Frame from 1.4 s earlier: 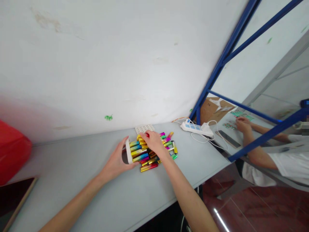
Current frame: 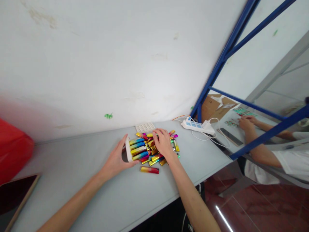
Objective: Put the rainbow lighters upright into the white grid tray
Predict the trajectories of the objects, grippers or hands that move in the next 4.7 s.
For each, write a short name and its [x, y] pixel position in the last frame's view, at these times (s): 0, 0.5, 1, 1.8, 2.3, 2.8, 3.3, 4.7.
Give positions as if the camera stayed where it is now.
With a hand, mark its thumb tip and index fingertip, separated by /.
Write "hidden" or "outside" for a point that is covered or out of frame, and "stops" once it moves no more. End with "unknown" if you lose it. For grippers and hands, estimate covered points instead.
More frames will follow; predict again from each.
white grid tray: [128, 150] [128, 150] [127, 150] [128, 150] [127, 151] [118, 153] [119, 153] [106, 141]
bunch of rainbow lighters: [139, 149] [135, 150] [135, 149] [139, 150] [135, 154] [130, 157] [129, 153] [136, 152]
left hand: [138, 160]/[129, 134] [139, 160]/[128, 134] [138, 162]/[128, 135] [138, 162]/[128, 134] [138, 165]/[128, 136] [128, 165]/[126, 138] [127, 166]/[126, 139] [104, 145]/[103, 143]
right hand: [154, 133]/[151, 133] [132, 142]/[130, 140] [135, 140]/[134, 143] [151, 135]/[150, 137] [130, 147]/[129, 145] [134, 145]/[135, 145] [123, 158]/[124, 154] [142, 138]/[138, 139]

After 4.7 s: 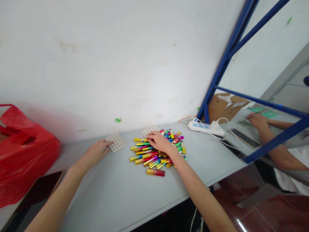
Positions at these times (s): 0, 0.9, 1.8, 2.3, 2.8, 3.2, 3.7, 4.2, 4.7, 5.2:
white grid tray: [116, 142] [123, 135] stops
white grid tray: [150, 131] [153, 130] [150, 128] [113, 153] [123, 162] [133, 157] [133, 157] [132, 159] [130, 161] [131, 161]
red and gold lighter: hidden hidden [156, 140] [161, 131] [147, 135] [147, 142] [146, 143] [144, 146] [127, 152] [122, 152]
left hand: [115, 147]/[114, 144] [149, 135]/[147, 137] [145, 134]/[142, 133] [105, 165]/[97, 160] [115, 173]/[115, 163] [127, 167]/[130, 155] [128, 169]/[127, 155] [129, 171]/[126, 158] stops
right hand: [149, 140]/[145, 140] [152, 142]/[150, 142] [153, 141]/[150, 140] [155, 132]/[157, 129] [140, 131]/[143, 138] [141, 139]/[146, 149] [140, 140]/[147, 150] [139, 143]/[144, 150] [123, 149]/[131, 155] [127, 154]/[128, 146]

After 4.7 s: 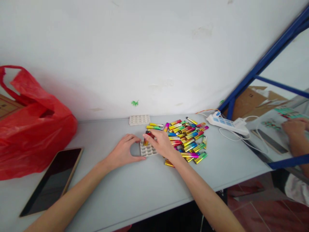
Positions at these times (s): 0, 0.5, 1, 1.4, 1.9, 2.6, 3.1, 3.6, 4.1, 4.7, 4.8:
red and gold lighter: [170, 164] [170, 164] [174, 164] [180, 152] [157, 128] [155, 136] [154, 135] [144, 139] [142, 139] stops
left hand: [145, 157]/[142, 143] [146, 158]/[140, 144] [143, 157]/[138, 143] [143, 156]/[139, 144] [145, 156]/[140, 144] [145, 157]/[140, 143] [145, 156]/[140, 145] [145, 156]/[140, 146] [146, 156]/[138, 146] stops
right hand: [142, 135]/[148, 142] [145, 140]/[146, 132] [177, 170]/[174, 164] [180, 155]/[179, 151] [152, 118]/[152, 126] [153, 125]/[155, 141] [148, 130]/[147, 134] [140, 137]/[147, 142] [141, 139]/[147, 135] [192, 156]/[190, 153] [191, 153]/[191, 150]

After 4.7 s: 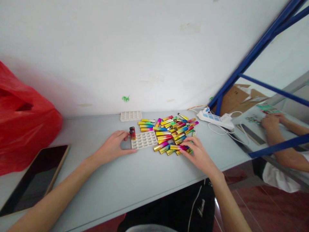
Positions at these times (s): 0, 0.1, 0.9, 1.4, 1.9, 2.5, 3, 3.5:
white grid tray: [144, 140] [144, 140] [142, 141] [141, 142] [142, 142] [140, 143] [139, 144] [145, 141]
magenta and gold lighter: [180, 148] [180, 146] [146, 126] [149, 133] [150, 133] [142, 136] [135, 138] [134, 138]
right hand: [181, 149]/[180, 147] [181, 147]/[181, 144] [138, 123]/[143, 132] [142, 130]/[146, 138] [142, 129]/[147, 137] [135, 134]/[140, 140] [131, 140]/[135, 139] [165, 138]/[163, 137]

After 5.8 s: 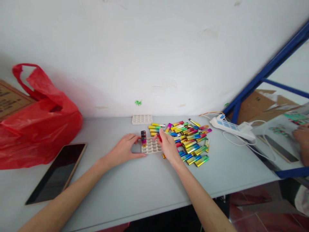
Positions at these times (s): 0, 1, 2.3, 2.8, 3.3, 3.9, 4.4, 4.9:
silver and gold lighter: hidden hidden [178, 120] [152, 140] [158, 140] [153, 140] [146, 148] [148, 150]

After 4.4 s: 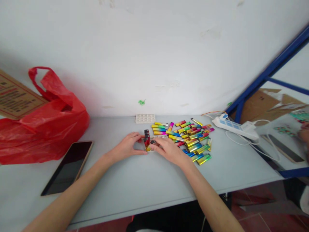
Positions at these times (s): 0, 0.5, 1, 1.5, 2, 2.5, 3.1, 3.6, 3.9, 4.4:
white grid tray: [155, 142] [157, 140] [157, 143] [158, 143] [158, 144] [158, 144] [152, 148] [154, 149] [156, 148] [157, 146]
green and gold lighter: hidden hidden hidden [187, 123] [187, 117] [166, 133] [168, 137] [165, 131] [158, 135] [158, 130]
left hand: [149, 153]/[145, 142] [148, 152]/[143, 143] [147, 153]/[143, 144] [150, 154]/[144, 143] [150, 154]/[144, 142] [150, 153]/[144, 143] [141, 154]/[143, 143] [149, 157]/[143, 143] [150, 155]/[144, 143] [152, 153]/[144, 142]
right hand: [149, 147]/[151, 147] [146, 149]/[150, 147] [181, 125]/[178, 124] [185, 126]/[183, 126] [187, 118]/[185, 121] [163, 124]/[162, 132] [161, 134]/[167, 142] [160, 130]/[161, 137] [154, 132]/[159, 139] [157, 131]/[158, 135]

